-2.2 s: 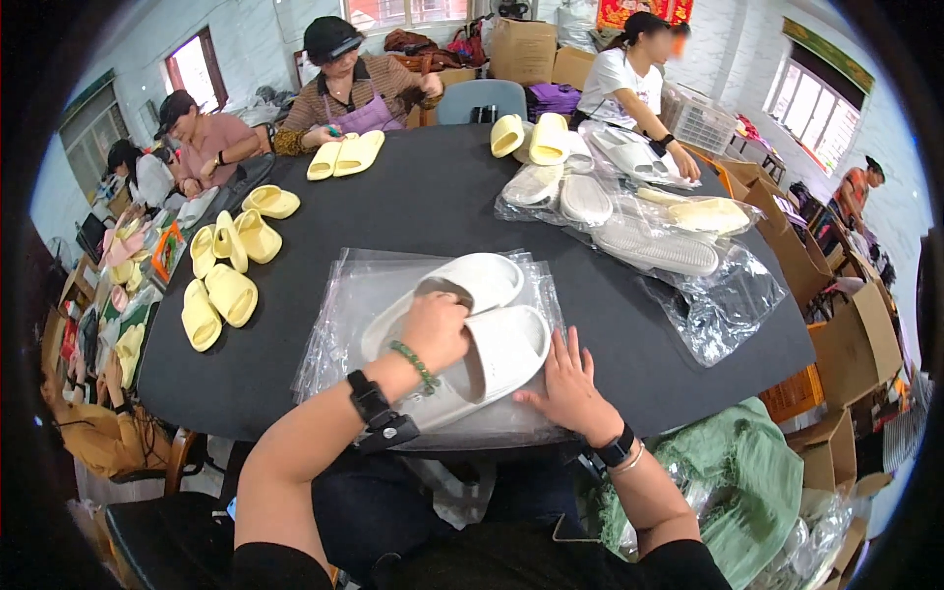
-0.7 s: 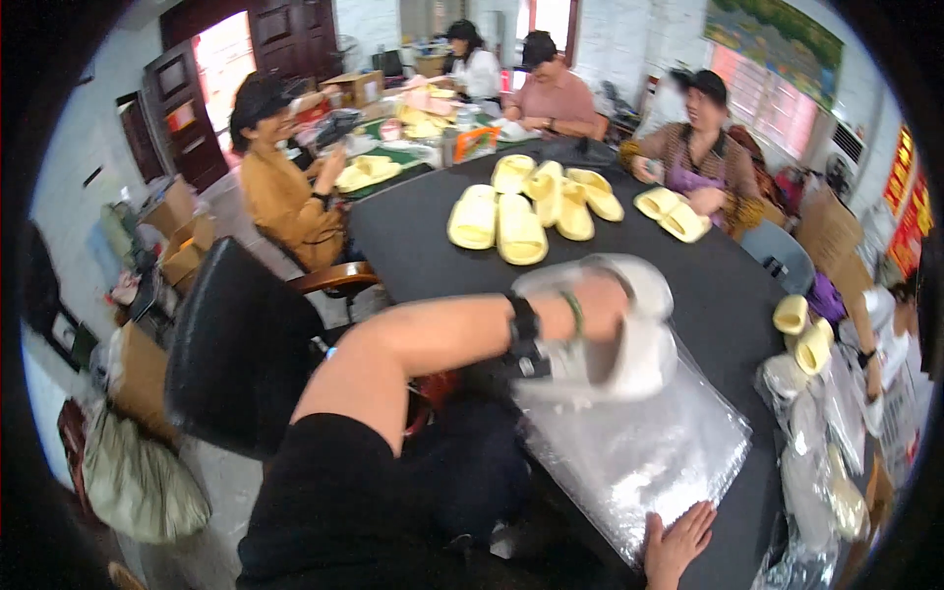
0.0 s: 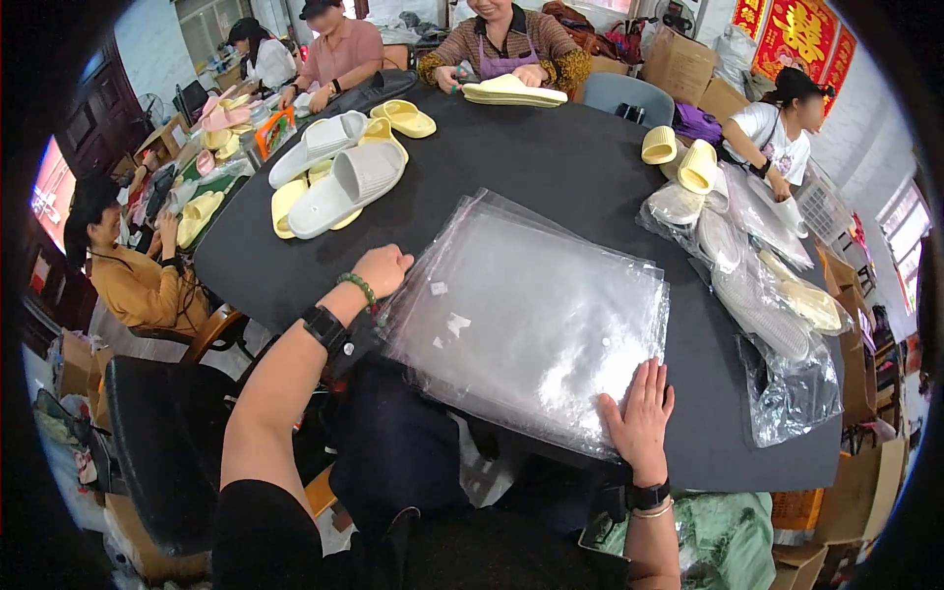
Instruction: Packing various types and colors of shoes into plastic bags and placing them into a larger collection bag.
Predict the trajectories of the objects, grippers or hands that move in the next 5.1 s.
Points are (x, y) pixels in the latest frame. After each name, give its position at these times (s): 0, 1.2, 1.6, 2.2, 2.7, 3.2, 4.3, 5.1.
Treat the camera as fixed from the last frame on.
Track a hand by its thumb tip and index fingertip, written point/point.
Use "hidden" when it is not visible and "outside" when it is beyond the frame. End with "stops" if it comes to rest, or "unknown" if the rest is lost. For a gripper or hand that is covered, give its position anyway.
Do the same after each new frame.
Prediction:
pair of off-white slippers: (760, 310) (760, 310) (759, 312) (786, 284) (675, 270) (550, 294) (555, 321) (553, 321)
clear plastic bag: (761, 322) (761, 322) (761, 318) (788, 289) (694, 283) (552, 311) (546, 323) (553, 330)
left hand: (411, 258)/(396, 264) (520, 400)/(539, 371) (517, 400)/(534, 371) (518, 399)/(536, 371) (521, 397)/(538, 368) (524, 397)/(537, 373) (524, 410)/(538, 375) (499, 424)/(502, 383)
right hand: (603, 399)/(650, 365) (701, 362)/(731, 333) (746, 330)/(761, 302) (842, 294)/(843, 280) (775, 281)/(759, 276) (540, 389)/(530, 363) (626, 405)/(643, 381) (627, 396)/(648, 307)

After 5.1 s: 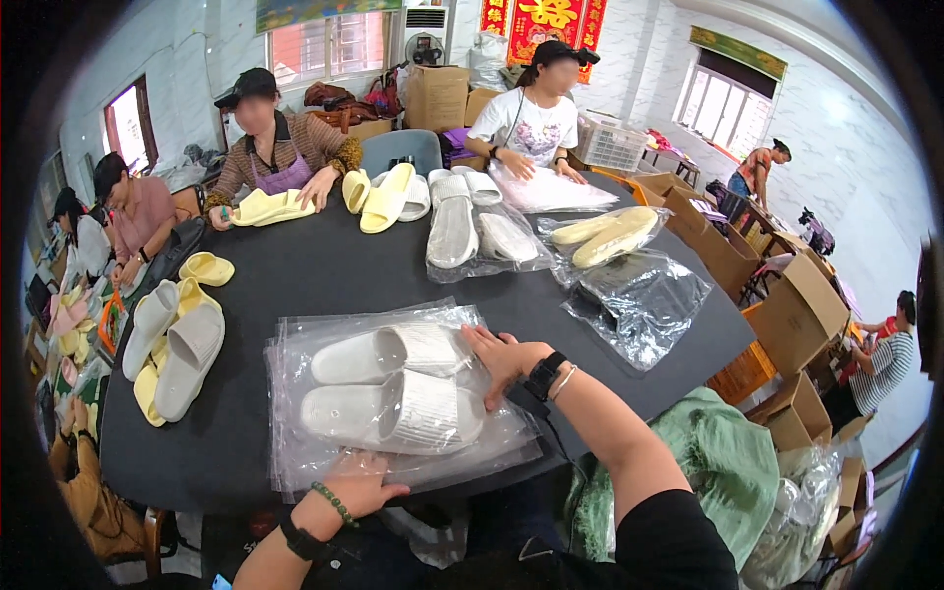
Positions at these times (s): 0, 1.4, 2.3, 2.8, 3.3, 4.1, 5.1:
pair of off-white slippers: (394, 388) (390, 394) (409, 375) (362, 388) (232, 399) (385, 393) (377, 382)
left hand: (404, 494)/(387, 461) (248, 367)/(260, 363) (373, 414)/(391, 365) (334, 395)/(339, 388) (214, 401)/(213, 394) (377, 394)/(367, 395) (397, 370)/(397, 370)

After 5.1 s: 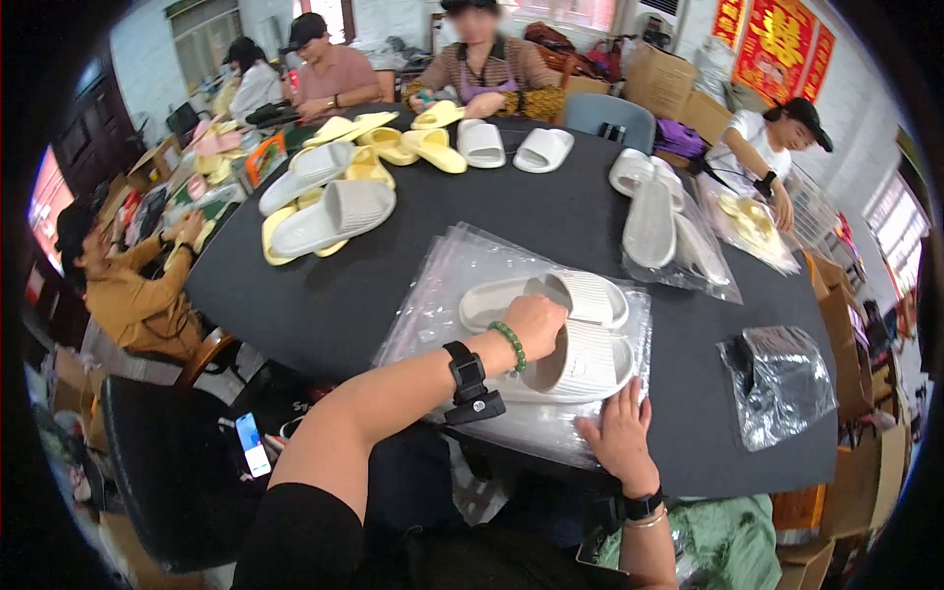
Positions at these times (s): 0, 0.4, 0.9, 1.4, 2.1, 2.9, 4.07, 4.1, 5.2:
pair of off-white slippers: (553, 336) (422, 290) (289, 164) (273, 179) (228, 252) stops
pair of black slippers: (777, 376) (777, 376) (777, 376) (777, 376) (777, 376) (787, 387) (792, 372) (792, 361) (682, 377)
clear plastic bag: (777, 385) (777, 385) (777, 385) (777, 385) (777, 385) (791, 393) (794, 376) (792, 364) (685, 365)
left hand: (549, 325)/(548, 325) (424, 274)/(423, 273) (299, 189)/(287, 175) (301, 224)/(297, 183) (508, 392)/(527, 363) (519, 395)/(540, 365) (509, 393)/(529, 362) (509, 393)/(529, 361) (518, 395)/(536, 363)
right hand: (576, 423)/(615, 382) (581, 423)/(621, 383) (585, 422)/(625, 386) (583, 418)/(621, 380) (596, 405)/(619, 365) (760, 395)/(766, 392) (804, 404)/(814, 396) (819, 398)/(828, 387) (745, 374)/(747, 403)

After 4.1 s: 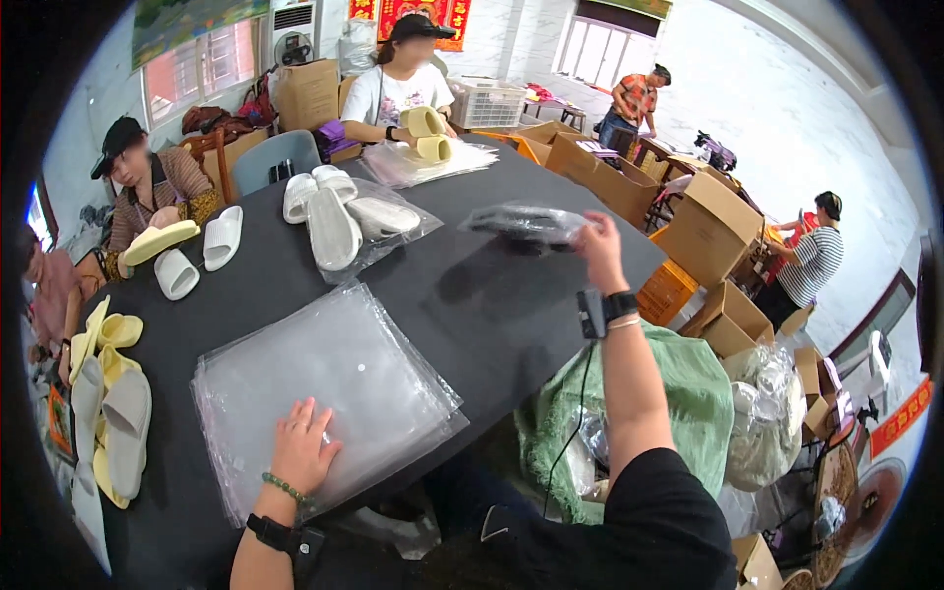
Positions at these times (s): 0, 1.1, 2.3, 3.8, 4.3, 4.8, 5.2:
pair of black slippers: (527, 224) (446, 316) (296, 379) (282, 387) (276, 390) (277, 401) (275, 403)
clear plastic bag: (528, 226) (439, 307) (304, 367) (298, 377) (297, 383) (301, 391) (300, 393)
left hand: (336, 449)/(325, 413) (342, 444)/(331, 410) (352, 439)/(340, 435) (388, 435)/(389, 422) (384, 440)/(386, 423) (404, 466)/(422, 448) (390, 444)/(393, 408)
right hand: (583, 225)/(585, 212) (501, 267)/(528, 282) (385, 306)/(393, 310) (356, 297)/(357, 302) (354, 283)/(355, 285) (340, 288)/(339, 286) (363, 283)/(376, 270)

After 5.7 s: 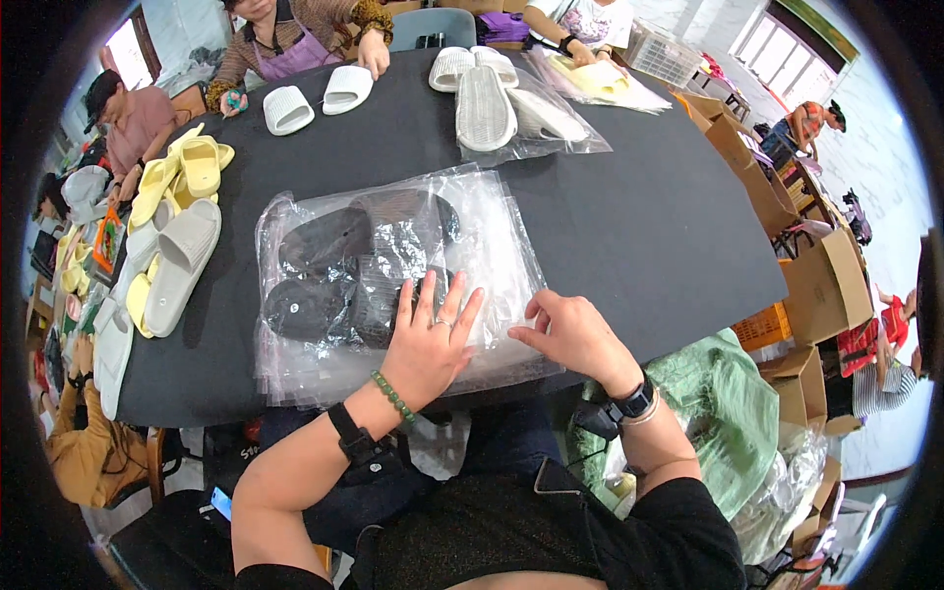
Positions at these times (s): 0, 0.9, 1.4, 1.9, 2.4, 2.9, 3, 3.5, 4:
pair of black slippers: (364, 270) (364, 270) (364, 270) (364, 270) (364, 270) (364, 270) (364, 270) (352, 269) (314, 281)
clear plastic bag: (398, 280) (396, 273) (380, 274) (381, 275) (381, 283) stops
left hand: (467, 353)/(481, 293) (465, 336)/(473, 289) (467, 328)/(449, 257) (286, 193)/(287, 223) (258, 213)/(275, 217) (281, 368)/(297, 315) (268, 358)/(287, 317) (337, 293)/(355, 235) (296, 289)/(306, 271)
right hand: (516, 333)/(536, 324) (553, 336)/(545, 321) (480, 225)/(487, 179) (468, 236)/(488, 196) unknown

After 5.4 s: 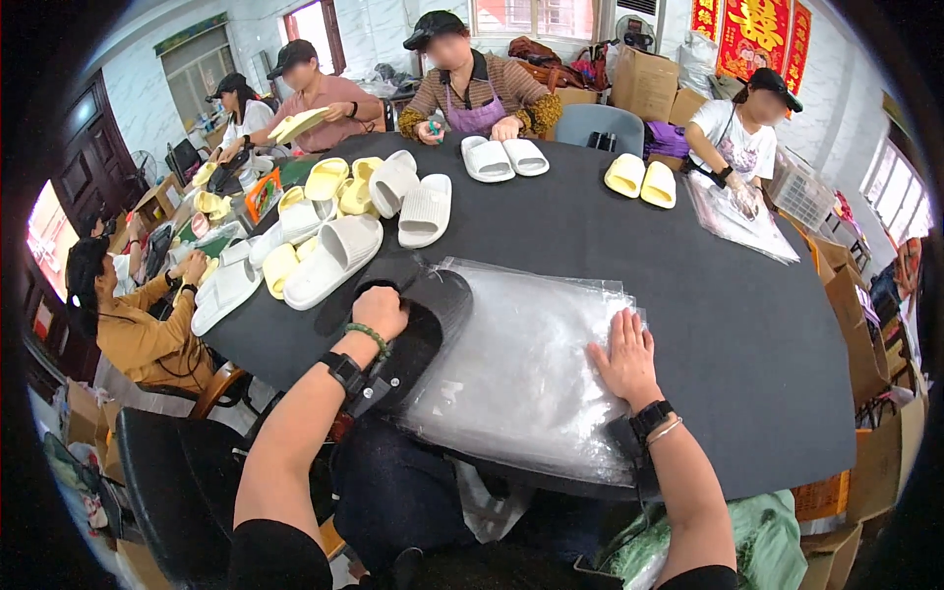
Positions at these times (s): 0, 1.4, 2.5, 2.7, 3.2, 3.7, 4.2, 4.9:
pair of black slippers: (401, 327) (280, 221) (263, 230) (263, 230) hidden hidden hidden hidden
dark slippers in clear wrapping: hidden hidden hidden hidden (713, 567) (672, 560) (674, 573) (691, 576)
left hand: (403, 309)/(393, 309) (298, 205)/(286, 196) (523, 426)/(534, 382) (515, 427)/(526, 381) (504, 420)/(522, 373) (489, 407)/(510, 362) (499, 409)/(515, 363) (496, 400)/(513, 357)

